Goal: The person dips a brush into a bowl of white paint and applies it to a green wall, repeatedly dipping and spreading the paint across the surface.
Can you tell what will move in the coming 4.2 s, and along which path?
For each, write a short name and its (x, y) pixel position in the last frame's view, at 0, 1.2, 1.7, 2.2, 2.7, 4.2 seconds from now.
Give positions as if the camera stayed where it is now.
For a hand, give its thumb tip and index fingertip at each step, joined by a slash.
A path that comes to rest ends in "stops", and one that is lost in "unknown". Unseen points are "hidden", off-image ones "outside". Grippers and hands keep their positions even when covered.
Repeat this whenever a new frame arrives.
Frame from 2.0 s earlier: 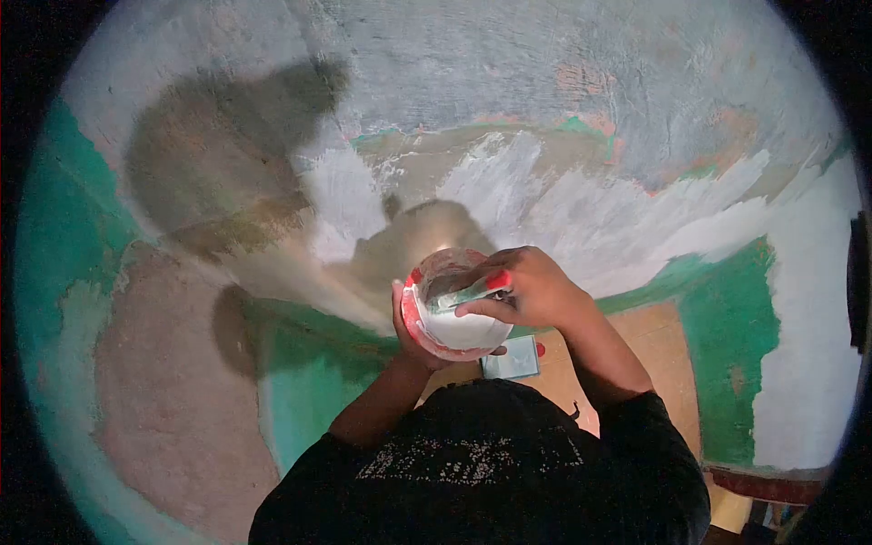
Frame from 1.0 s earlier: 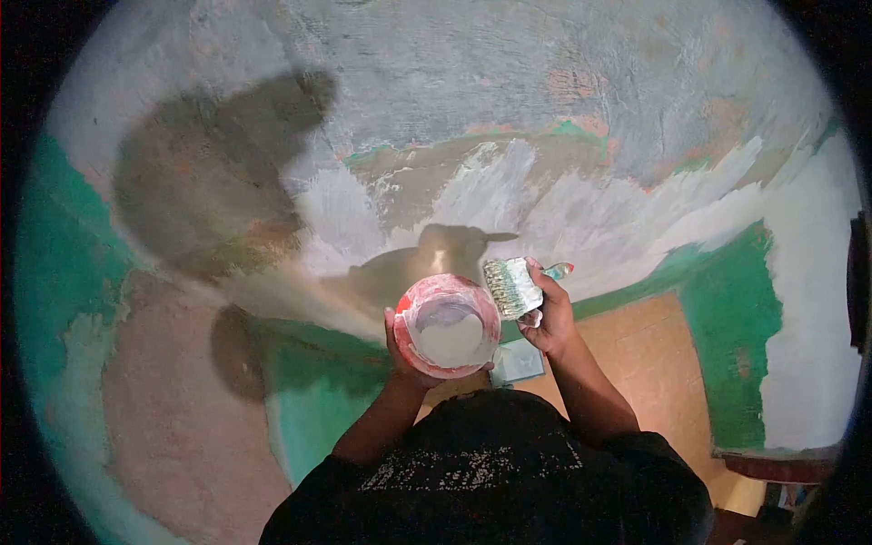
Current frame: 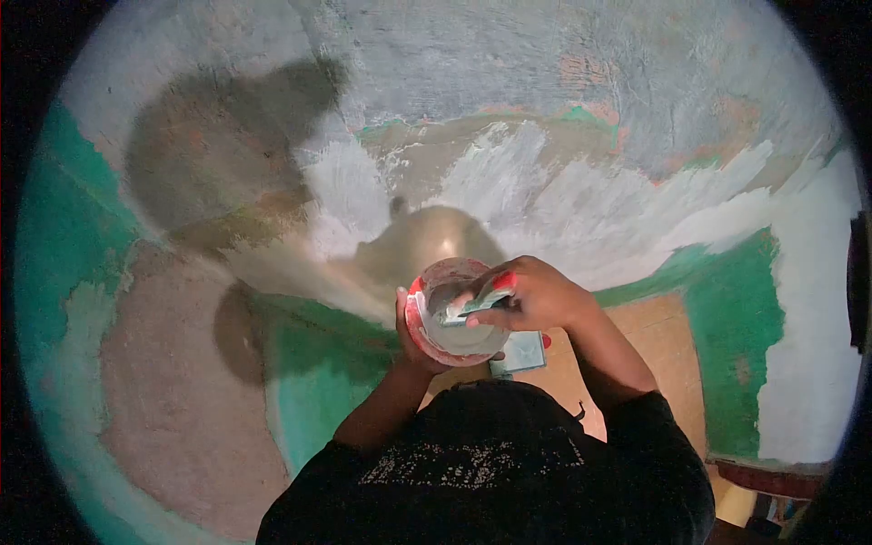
green paintbrush with red tip: (477, 302) (556, 265) (596, 186) (559, 222) (542, 246) (549, 217)
right hand: (477, 323)/(468, 302) (568, 255)/(562, 243) (595, 191)/(603, 176) (560, 228)/(574, 203) (539, 244)/(547, 223) (544, 225)/(558, 200)

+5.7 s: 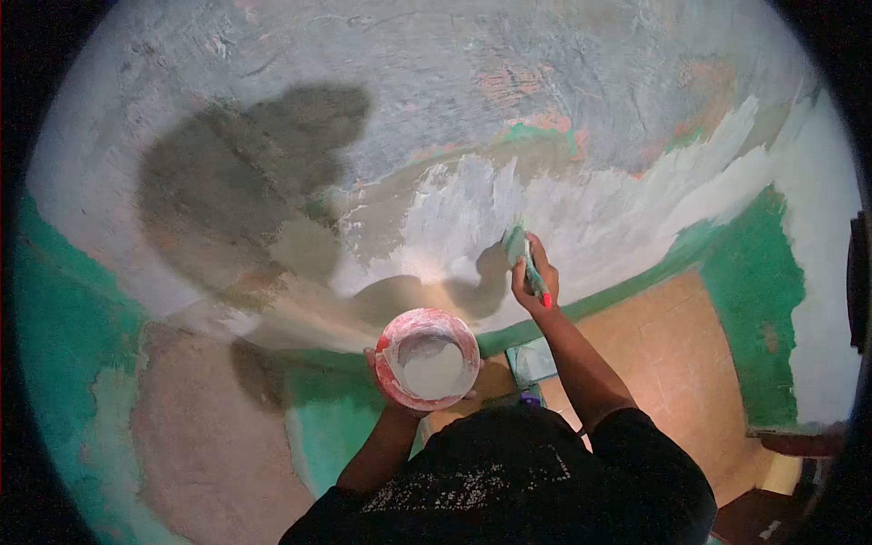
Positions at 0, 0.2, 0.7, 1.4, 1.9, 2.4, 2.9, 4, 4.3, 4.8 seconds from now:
red plastic paint bowl: (426, 358) (431, 356) (437, 357) (446, 352) (450, 350) (461, 344) (461, 350) (446, 353) (440, 353) (430, 357)
green paintbrush with red tip: (525, 259) (568, 209) (540, 233) (569, 182) (564, 195) (558, 203) (549, 204) (555, 196) (548, 236) (523, 265)
left hand: (370, 347)/(439, 324) (367, 349)/(436, 321) (373, 347)/(444, 320) (382, 342)/(456, 316) (383, 343)/(450, 312) (391, 335)/(470, 308) (394, 341)/(460, 309) (377, 341)/(451, 311) (374, 341)/(450, 318) (360, 344)/(433, 318)
right hand: (522, 259)/(529, 233) (562, 208)/(581, 181) (539, 235)/(549, 203) (577, 180)/(582, 156) (559, 202)/(572, 174) (556, 206)/(570, 178) (554, 201)/(569, 172) (550, 200)/(570, 172) (547, 233)/(558, 206) (518, 267)/(521, 244)

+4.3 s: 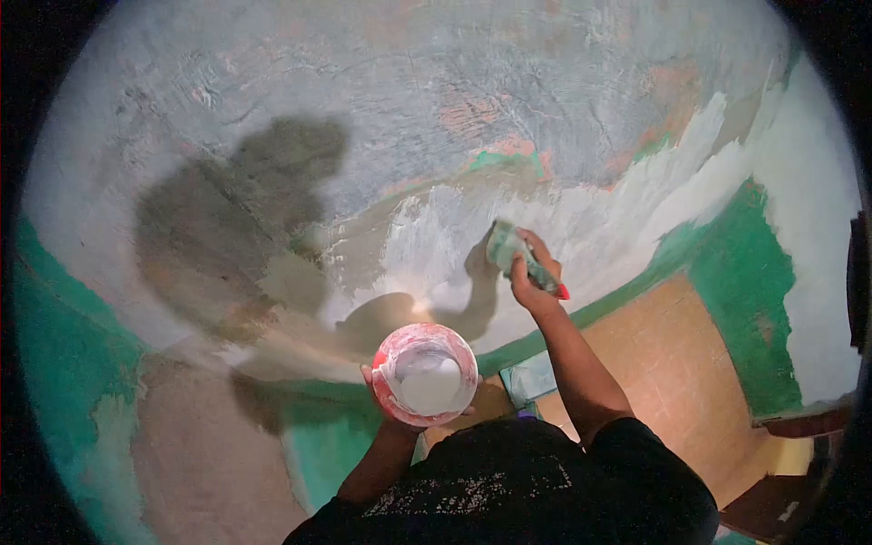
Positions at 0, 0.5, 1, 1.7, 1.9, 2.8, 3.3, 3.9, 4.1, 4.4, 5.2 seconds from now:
red plastic paint bowl: (424, 373) (414, 377) (390, 386) (374, 389) (370, 390) (409, 375) (412, 373) (409, 379) (399, 384) (401, 383) (395, 376)
green paintbrush with red tip: (519, 256) (500, 285) (492, 286) (470, 295) (514, 271) (529, 227) (585, 231) (558, 220) (520, 217) (409, 262) (395, 344)
left hand: (361, 365)/(430, 340) (349, 369)/(414, 341) (333, 379)/(388, 350) (324, 379)/(376, 355) (322, 380)/(374, 359) (356, 368)/(405, 342) (361, 364)/(411, 337) (346, 381)/(394, 344) (344, 380)/(401, 353) (342, 383)/(380, 350) (334, 376)/(382, 341)
right hand: (518, 253)/(527, 227) (496, 287)/(497, 265) (486, 284)/(496, 262) (469, 290)/(480, 266) (516, 271)/(528, 247) (542, 216)/(539, 202) (595, 219)/(592, 210) (565, 212)/(565, 198) (523, 210)/(537, 192) (407, 262)/(396, 236) (395, 360)/(391, 341)

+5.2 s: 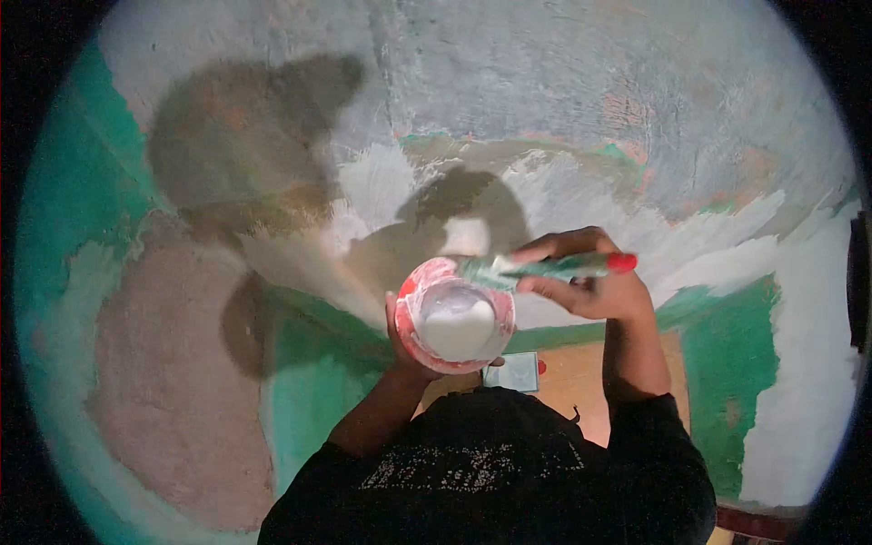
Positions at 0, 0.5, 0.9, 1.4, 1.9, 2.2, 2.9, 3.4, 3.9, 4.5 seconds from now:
red plastic paint bowl: (455, 315) (463, 312) (460, 307) (459, 300) (455, 302) (465, 308) (475, 309) (472, 307) (477, 313) (482, 320)
green paintbrush with red tip: (531, 270) (466, 303) (471, 293) (474, 279) (552, 239) (547, 272) (668, 249) (649, 231) (652, 231) (634, 211)
left hand: (386, 295)/(455, 275) (390, 285)/(467, 270) (387, 281)/(467, 265) (388, 272)/(469, 257) (383, 275)/(466, 259) (396, 274)/(479, 262) (407, 281)/(479, 266) (403, 284)/(479, 271) unknown
right hand: (526, 285)/(526, 265) (469, 328)/(470, 304) (476, 317)/(474, 294) (479, 303)/(477, 280) (587, 215)/(569, 199) (575, 254)/(554, 243) (672, 241)/(686, 232) (651, 221)/(662, 213) (655, 219)/(666, 213) (629, 203)/(643, 190)

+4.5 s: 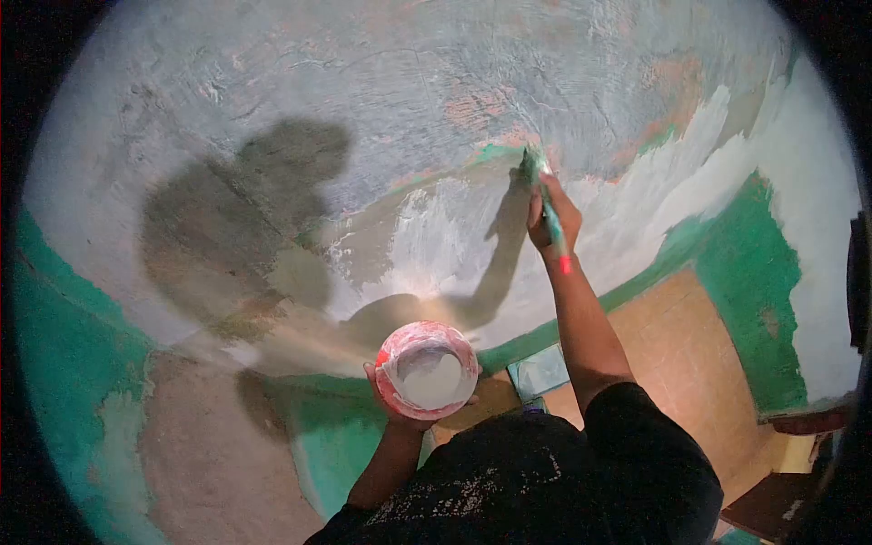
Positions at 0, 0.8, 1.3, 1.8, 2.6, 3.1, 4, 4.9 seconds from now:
red plastic paint bowl: (425, 371) (430, 369) (428, 369) (427, 369) (447, 350) (456, 348) (425, 357) (385, 364)
green paintbrush with red tip: (545, 200) (585, 217) (577, 221) (591, 210) (566, 215) (566, 235) (397, 327) (382, 340)
left hand: (361, 367)/(429, 334) (362, 369)/(428, 331) (366, 363)/(430, 331) (363, 365)/(422, 331) (383, 341)/(450, 313) (383, 335)/(459, 306) (359, 346)/(432, 314) (320, 356)/(384, 320)
right hand: (537, 194)/(544, 174) (582, 205)/(590, 191) (575, 210)/(581, 200) (592, 194)/(601, 193) (562, 203)/(567, 189) (554, 223)/(553, 211) (401, 355)/(379, 323) (388, 364)/(383, 338)

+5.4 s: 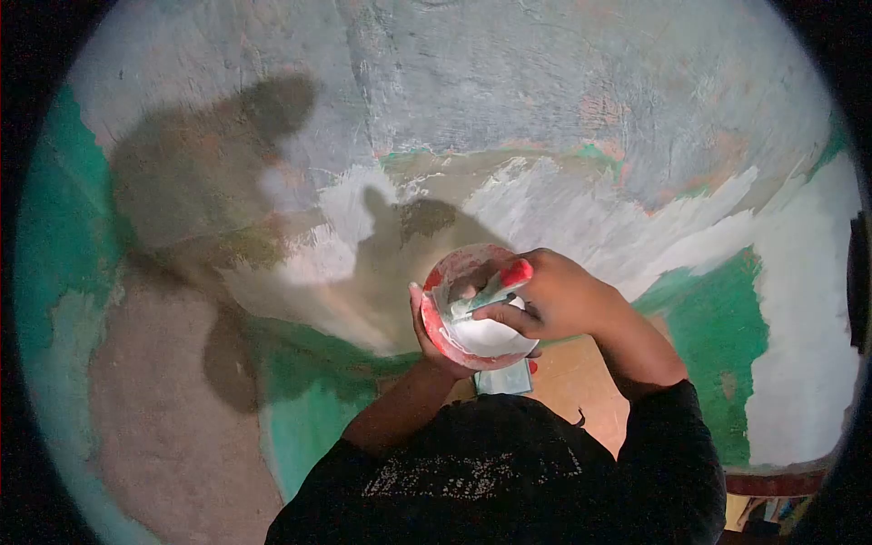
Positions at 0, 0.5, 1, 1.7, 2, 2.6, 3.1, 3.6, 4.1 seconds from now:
red plastic paint bowl: (482, 307) (473, 315) (488, 316) (491, 317) (494, 319) (476, 321) (452, 317) (456, 315) (466, 315)
green paintbrush with red tip: (485, 294) (530, 251) (537, 282) (514, 299) (519, 300) (554, 259) (551, 278) (640, 232) (615, 211)
left hand: (398, 290)/(496, 266) (390, 300)/(476, 268) (411, 295)/(492, 273) (416, 296)/(502, 275) (418, 297)/(502, 276) (399, 305)/(483, 275) (382, 311)/(458, 278) (386, 310)/(466, 278) (394, 311)/(464, 274)
right hand: (486, 316)/(478, 292) (542, 231)/(535, 217) (527, 302)/(530, 278) (522, 318)/(518, 302) (525, 322)/(521, 307) (569, 245)/(558, 238) (574, 265)/(558, 256) (652, 230)/(654, 224) (609, 209)/(609, 208)

